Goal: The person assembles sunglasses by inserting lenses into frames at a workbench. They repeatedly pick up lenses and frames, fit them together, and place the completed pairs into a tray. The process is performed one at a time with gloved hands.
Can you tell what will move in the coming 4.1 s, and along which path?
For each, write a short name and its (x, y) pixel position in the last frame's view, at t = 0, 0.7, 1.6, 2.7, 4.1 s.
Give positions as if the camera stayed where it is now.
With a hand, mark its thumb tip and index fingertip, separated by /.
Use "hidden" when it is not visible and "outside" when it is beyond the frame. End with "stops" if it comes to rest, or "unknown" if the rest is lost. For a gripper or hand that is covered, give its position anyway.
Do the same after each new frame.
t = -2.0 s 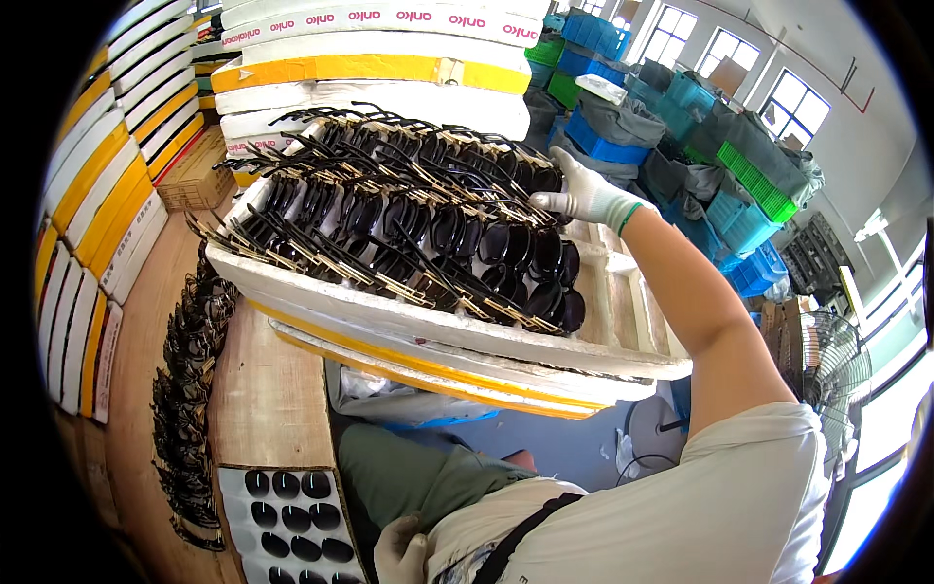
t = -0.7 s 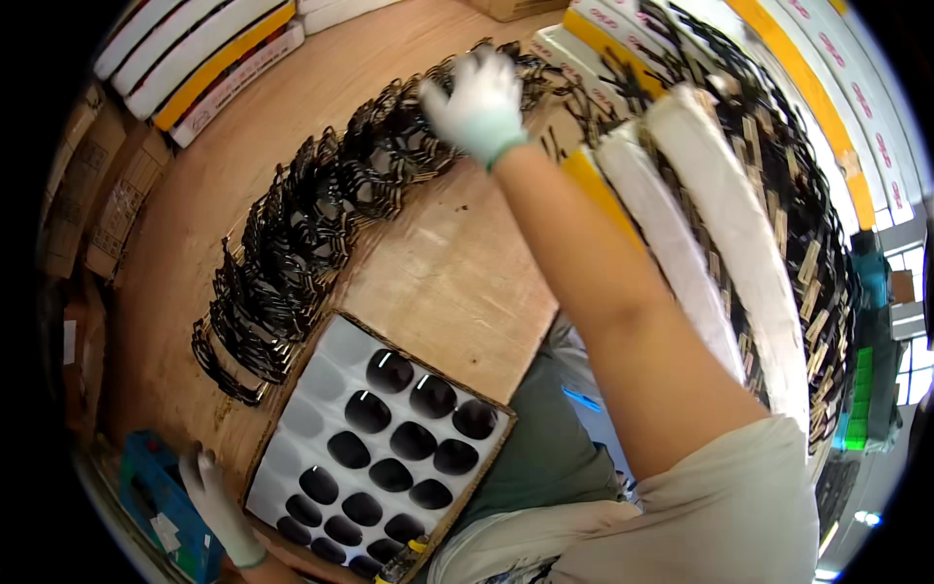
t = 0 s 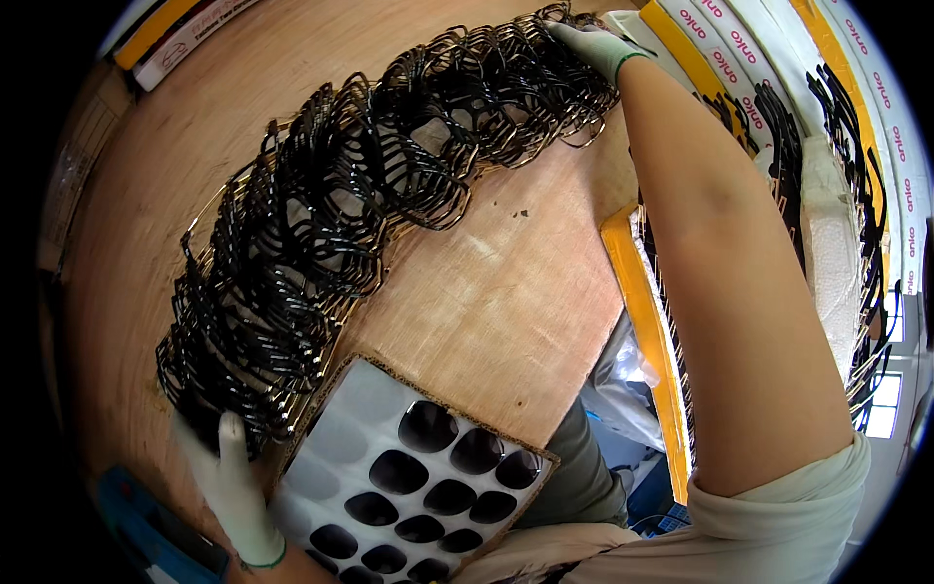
bunch of black and gold sunglass frames: (343, 182) (272, 258) (271, 240) stops
left hand: (235, 413)/(197, 389) (178, 480)/(171, 455) outside outside/(304, 580) outside/(309, 577)
right hand: (540, 24)/(561, 39) (443, 65)/(493, 42) (520, 307)/(534, 272) (517, 299)/(533, 266) (521, 300)/(536, 266)

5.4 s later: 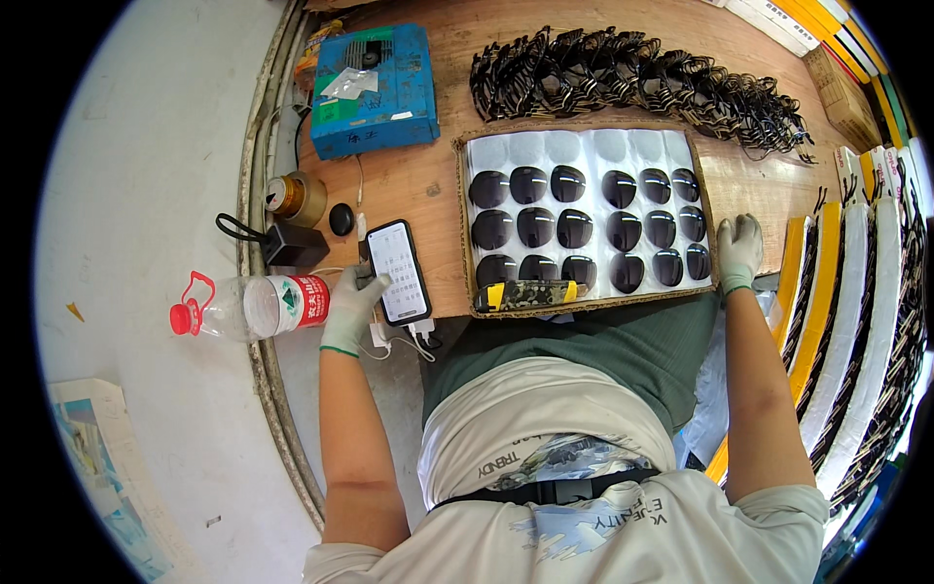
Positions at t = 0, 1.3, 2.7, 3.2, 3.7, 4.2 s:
left hand: (389, 286)/(368, 267) (392, 294)/(375, 269) (393, 294)/(373, 268) (376, 275)/(371, 269) (347, 265)/(361, 274) (449, 79)/(436, 90)
right hand: (727, 222)/(742, 216) (726, 222)/(741, 216) (726, 222)/(741, 216) (726, 223)/(741, 217) (724, 223)/(739, 217) (564, 211)/(573, 188)

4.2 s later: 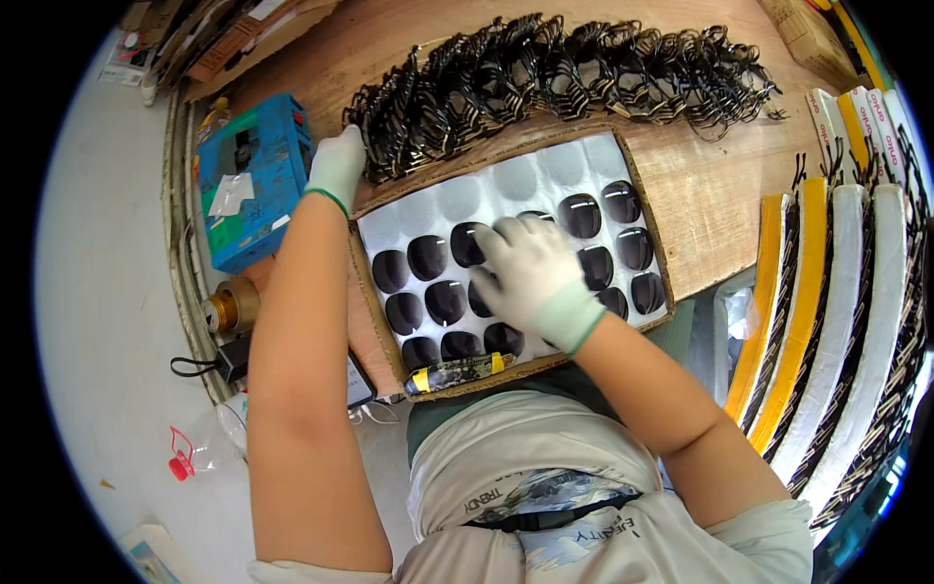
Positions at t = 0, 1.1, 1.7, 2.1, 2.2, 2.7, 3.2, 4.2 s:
black and gold sunglass frame: (355, 128) (486, 395) (472, 434) (515, 429) (530, 422) (551, 406) (535, 426) (479, 465)
dark tinted lens: (467, 242) (512, 422) (470, 467) (513, 455) (530, 449) (557, 429) (536, 452) (474, 490)
left hand: (350, 124)/(344, 136) (482, 433)/(483, 404) (473, 475)/(480, 444) (337, 326)/(297, 294) (350, 325)/(311, 288) (349, 320)/(315, 285) (338, 315)/(297, 290) (459, 494)/(473, 471)
right hand: (481, 272)/(490, 240) (535, 418)/(539, 377) (508, 442)/(499, 411) (547, 439)/(539, 432) (560, 442)/(554, 430) (581, 430)/(571, 413) (565, 449)/(561, 434) (507, 477)/(497, 482)

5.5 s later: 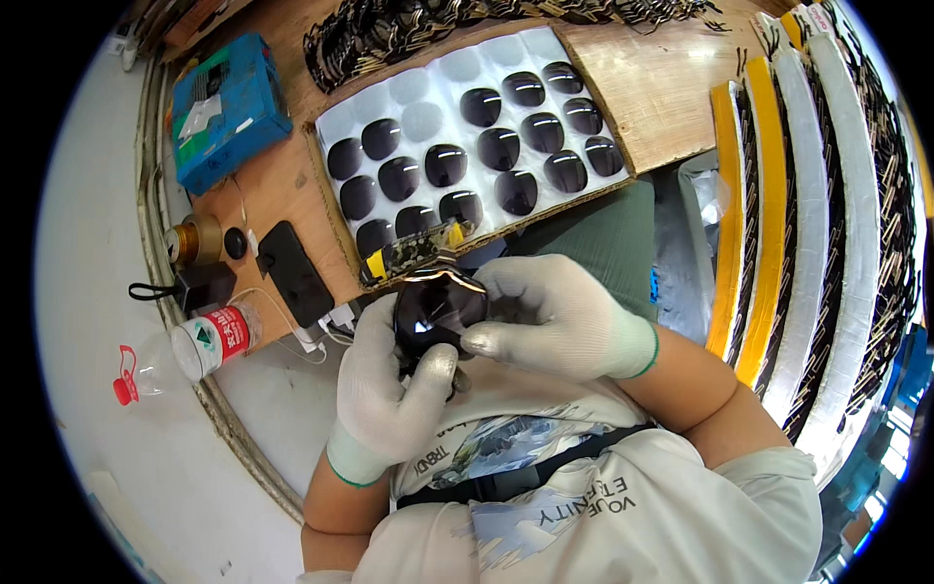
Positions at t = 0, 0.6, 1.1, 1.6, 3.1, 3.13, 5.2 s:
black and gold sunglass frame: (441, 299) (549, 316) (645, 254) (501, 250) (464, 279) (465, 279) hidden
dark tinted lens: (438, 312) (575, 279) (666, 225) (522, 282) hidden hidden hidden
dark tinted lens: (480, 107) (480, 107) (473, 122) (433, 254) (478, 293) (477, 293) hidden
left hand: (437, 343)/(427, 305) (537, 203)/(515, 182) (500, 135)/(488, 131) (417, 269)/(413, 258) (440, 311)/(454, 302) (442, 315)/(452, 303) (173, 432)/(111, 366)
right hand: (475, 334)/(467, 324) (599, 317)/(590, 271) (649, 259)/(636, 181) (516, 300)/(495, 237) (496, 310)/(479, 316) (495, 318)/(482, 322) (899, 319)/(901, 215)

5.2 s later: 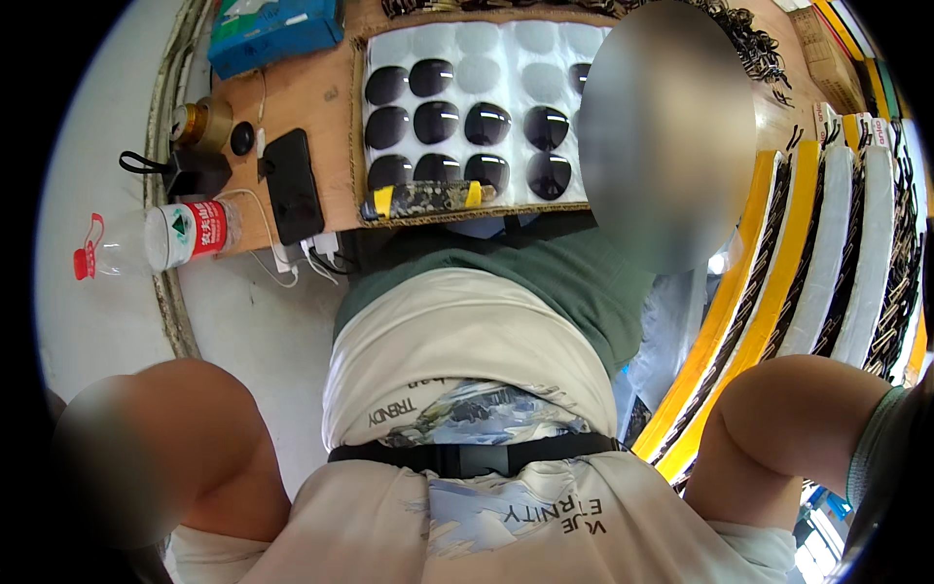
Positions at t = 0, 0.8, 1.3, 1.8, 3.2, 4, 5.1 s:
black and gold sunglass frame: hidden hidden hidden hidden (434, 230) (387, 220) (530, 230)
dark tinted lens: (430, 77) (430, 77) (430, 77) (430, 77) (454, 242) (389, 231) (519, 242)
left hand: (109, 330)/(67, 232) (144, 249)/(123, 180) (161, 207)/(145, 145) (236, 19)/(225, 5) (417, 283)/(423, 238) (361, 275)/(378, 274) (496, 282)/(496, 234)
right hand: (883, 417)/(915, 329) (864, 440)/(899, 360) (841, 420)/(867, 350) unknown

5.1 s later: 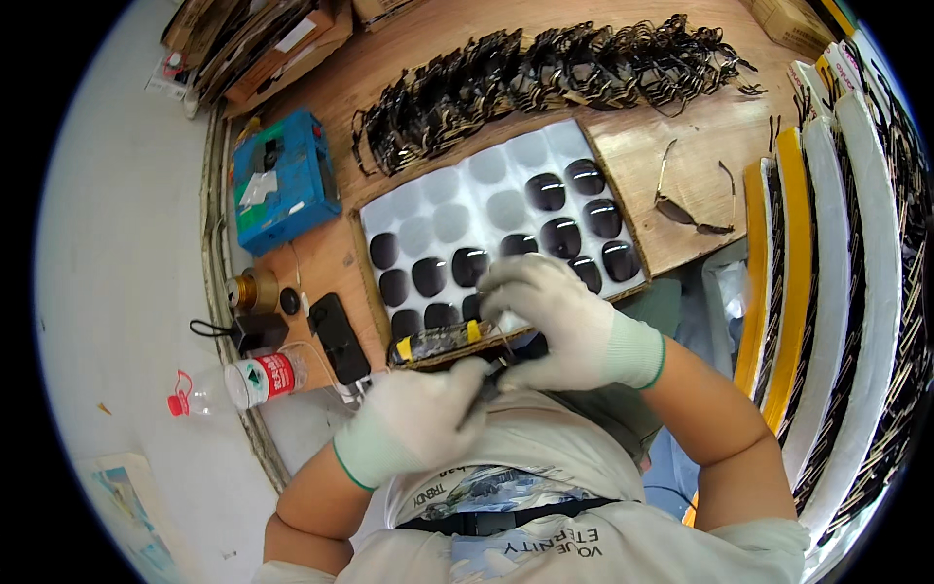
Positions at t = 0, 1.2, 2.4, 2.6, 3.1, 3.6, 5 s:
black and gold sunglass frame: (499, 365) (643, 290) (402, 411) (400, 430) (398, 411) (406, 424) (629, 186)
dark tinted lens: (499, 372) (641, 326) hidden hidden hidden hidden hidden
dark tinted lens: (546, 191) (472, 351) (439, 410) (438, 427) (436, 409) (444, 419) hidden
left hand: (481, 409)/(476, 373) (459, 356)/(452, 334) (404, 419)/(426, 405) (404, 442)/(426, 431) (395, 430)/(408, 416) (428, 449)/(422, 417) (356, 136)/(354, 148)
right hand: (511, 380)/(497, 317) (658, 344)/(627, 312) (463, 430)/(451, 417) (462, 439)/(452, 427) (452, 432)/(442, 418) (452, 452)/(441, 407) (425, 273)/(431, 247)

